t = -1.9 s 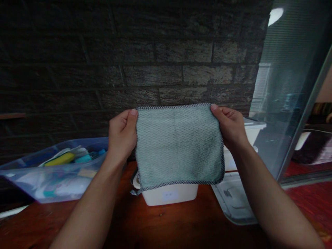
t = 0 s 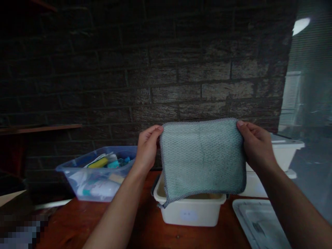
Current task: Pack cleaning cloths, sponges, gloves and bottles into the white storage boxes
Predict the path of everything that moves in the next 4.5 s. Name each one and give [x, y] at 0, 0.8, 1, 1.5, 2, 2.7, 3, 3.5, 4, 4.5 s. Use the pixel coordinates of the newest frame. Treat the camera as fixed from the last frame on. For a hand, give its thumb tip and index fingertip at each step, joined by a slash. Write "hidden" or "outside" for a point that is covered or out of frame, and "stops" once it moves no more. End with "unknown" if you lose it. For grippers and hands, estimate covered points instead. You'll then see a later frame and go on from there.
green cleaning cloth with dark trim: [202, 158] [190, 155] [196, 155] [201, 166] [227, 173] [184, 159] [177, 152] [180, 162] [189, 156] [190, 148]
left hand: [164, 128]/[165, 134] [159, 126]/[161, 131] [161, 127]/[164, 134] [162, 142]/[164, 139] [214, 176]/[210, 151] [171, 133]/[179, 137] [159, 127]/[169, 128] [162, 130]/[164, 134] [165, 133]/[159, 129] [166, 138]/[164, 131]
right hand: [239, 122]/[235, 130] [230, 129]/[229, 135] [231, 127]/[231, 137] [226, 128]/[223, 136] [220, 131]/[217, 140] [206, 178]/[192, 169] unknown

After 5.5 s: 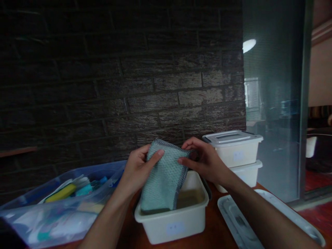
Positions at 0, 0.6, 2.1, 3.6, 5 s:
green cleaning cloth with dark trim: [164, 176] [170, 181] [171, 179] [157, 166] [163, 155]
left hand: [164, 153]/[164, 154] [165, 158]/[167, 150] [163, 151]/[161, 147] [133, 143]/[130, 146] [130, 143]/[128, 144]
right hand: [180, 162]/[182, 150] [181, 158]/[182, 158] [183, 151]/[180, 150] [178, 163]/[183, 169] [193, 142]/[192, 141]

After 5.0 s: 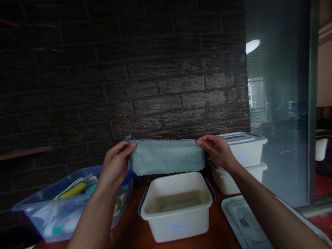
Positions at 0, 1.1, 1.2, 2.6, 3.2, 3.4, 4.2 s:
green cleaning cloth with dark trim: [168, 156] [188, 193] [186, 192] [178, 179] [180, 179] stops
left hand: [136, 145]/[134, 146] [170, 181]/[178, 165] [175, 163]/[177, 152] [163, 153]/[163, 153] [163, 155]/[163, 149] [164, 155]/[164, 146] [166, 152]/[166, 150]
right hand: [196, 143]/[196, 143] [189, 153]/[189, 155] [182, 167]/[186, 162] [186, 154]/[188, 150] [189, 150]/[191, 151] [189, 151]/[186, 142] [188, 151]/[186, 150]

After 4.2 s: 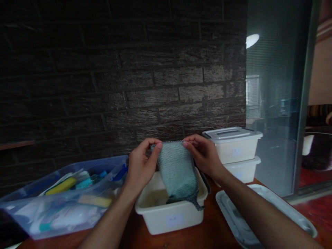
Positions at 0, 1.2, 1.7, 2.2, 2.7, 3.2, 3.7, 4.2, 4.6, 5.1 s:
green cleaning cloth with dark trim: [178, 173] [157, 162] [152, 153] [158, 153] [158, 179] [167, 178] [172, 178] [171, 183] [172, 184] [178, 179]
left hand: [161, 145]/[161, 144] [128, 136]/[128, 135] [117, 135]/[117, 134] [123, 136]/[124, 136] [157, 152]/[160, 151] [161, 154]/[162, 155] [166, 155]/[166, 151] [172, 156]/[172, 156] [173, 156]/[174, 157] [177, 157]/[177, 162]
right hand: [184, 145]/[182, 144] [178, 165]/[183, 169] [183, 147]/[181, 145] [189, 142]/[190, 147] [173, 172]/[172, 160] [175, 158]/[182, 167] [178, 155]/[176, 159] [175, 159]/[174, 163] [175, 160]/[175, 166] [181, 153]/[182, 160]

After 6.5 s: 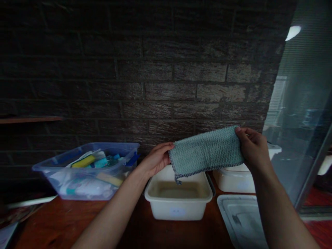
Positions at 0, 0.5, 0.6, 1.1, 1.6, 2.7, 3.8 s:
green cleaning cloth with dark trim: [206, 151] [203, 148] [200, 148] [189, 147] [188, 146] [183, 166] [183, 208]
left hand: [176, 147]/[178, 146] [168, 138]/[168, 144] [165, 136]/[165, 143] [157, 135]/[158, 139] [156, 134]/[156, 138] [166, 147]/[164, 154] [172, 180]/[169, 187]
right hand: [236, 128]/[234, 134] [233, 130]/[232, 134] [229, 131]/[229, 136] [224, 133]/[224, 140] [225, 133]/[223, 140] [204, 145]/[204, 151] [199, 173]/[201, 179]

